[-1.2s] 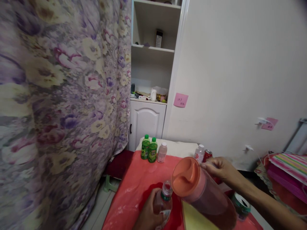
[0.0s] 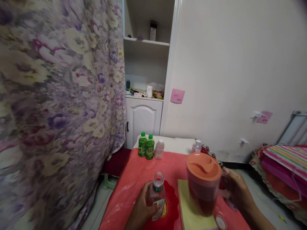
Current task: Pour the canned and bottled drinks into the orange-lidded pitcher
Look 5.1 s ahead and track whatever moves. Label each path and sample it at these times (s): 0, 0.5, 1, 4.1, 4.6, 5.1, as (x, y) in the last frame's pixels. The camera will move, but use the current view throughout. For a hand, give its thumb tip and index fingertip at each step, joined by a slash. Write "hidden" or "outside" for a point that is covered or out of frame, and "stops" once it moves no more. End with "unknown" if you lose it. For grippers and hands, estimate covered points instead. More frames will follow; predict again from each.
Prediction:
orange-lidded pitcher: hidden (201, 187) hidden (211, 201) stops
clear bottle with green neck band: (156, 196) (159, 194) (159, 193) hidden hidden (164, 204)
white bottle cap: (221, 222) (221, 222) (221, 222) (173, 185) (173, 189) (173, 189)

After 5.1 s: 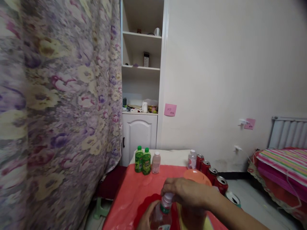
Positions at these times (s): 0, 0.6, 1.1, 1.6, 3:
right hand: (173, 199)/(163, 203) (168, 204)/(168, 196) (167, 209)/(169, 196) (166, 209)/(164, 191) (165, 207)/(162, 197)

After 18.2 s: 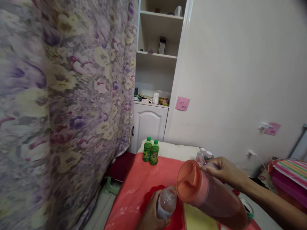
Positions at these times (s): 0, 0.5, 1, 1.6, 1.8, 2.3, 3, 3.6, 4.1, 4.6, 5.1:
orange-lidded pitcher: (210, 195) (211, 196) (211, 196) (211, 196) (211, 196) (211, 196) (210, 197) (203, 198) (197, 198) (205, 195) (205, 195)
small clear bottle with pale label: (166, 204) (167, 203) (167, 203) (167, 203) (167, 203) (167, 203) (167, 204) (165, 203) (164, 201) (163, 199) (165, 197)
right hand: (202, 167)/(216, 172) (201, 166)/(217, 171) (201, 166)/(217, 171) (200, 167)/(216, 171) (201, 167)/(216, 171) (200, 167)/(216, 171) (200, 169)/(214, 172) (199, 169)/(214, 177) (203, 170)/(216, 181) (223, 181)/(228, 193) (226, 189)/(227, 199)

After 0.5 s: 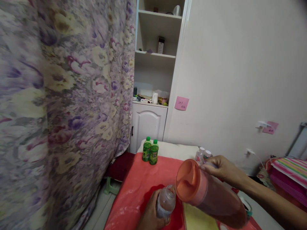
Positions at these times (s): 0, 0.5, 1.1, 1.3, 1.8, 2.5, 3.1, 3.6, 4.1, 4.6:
orange-lidded pitcher: (210, 195) (210, 194) (209, 194) (209, 194) (209, 195) (209, 196) (202, 197) (196, 197) (204, 194) (204, 194)
small clear bottle with pale label: (166, 203) (166, 202) (166, 202) (166, 203) (166, 203) (166, 204) (165, 202) (163, 200) (162, 198) (165, 196)
right hand: (200, 165)/(216, 170) (200, 165)/(215, 170) (199, 166)/(214, 170) (199, 166)/(214, 170) (199, 166)/(214, 170) (199, 168)/(212, 171) (198, 168)/(213, 176) (201, 169)/(214, 180) (222, 179)/(227, 192) (225, 187)/(226, 197)

